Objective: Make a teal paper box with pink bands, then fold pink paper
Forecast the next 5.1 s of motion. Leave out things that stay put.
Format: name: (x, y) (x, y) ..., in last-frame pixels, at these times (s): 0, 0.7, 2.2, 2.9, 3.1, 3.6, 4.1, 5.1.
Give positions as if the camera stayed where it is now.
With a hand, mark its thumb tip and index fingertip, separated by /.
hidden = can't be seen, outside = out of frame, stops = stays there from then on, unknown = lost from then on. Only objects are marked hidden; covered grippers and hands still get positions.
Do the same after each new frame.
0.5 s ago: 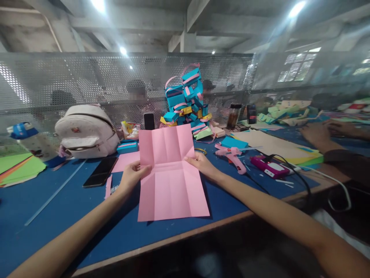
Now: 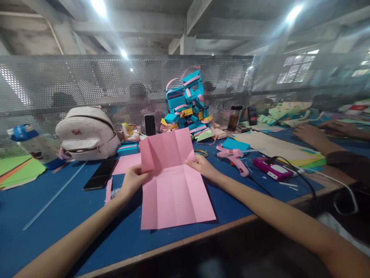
creased pink paper sheet: (172, 175) (175, 174) (169, 175) (163, 161) (168, 162) (175, 164) (175, 167) (181, 175)
left hand: (150, 166)/(149, 164) (151, 165)/(152, 163) (153, 165)/(154, 164) (151, 163)/(154, 162) (160, 170)/(162, 162) (162, 175)/(167, 168) (161, 178)/(168, 171) (160, 176)/(167, 171)
right hand: (184, 161)/(185, 165) (184, 161)/(183, 163) (185, 155)/(180, 150) (157, 181)/(154, 180) (159, 175)/(159, 175) (159, 171)/(161, 169) (160, 173)/(159, 168) (164, 164)/(165, 165)

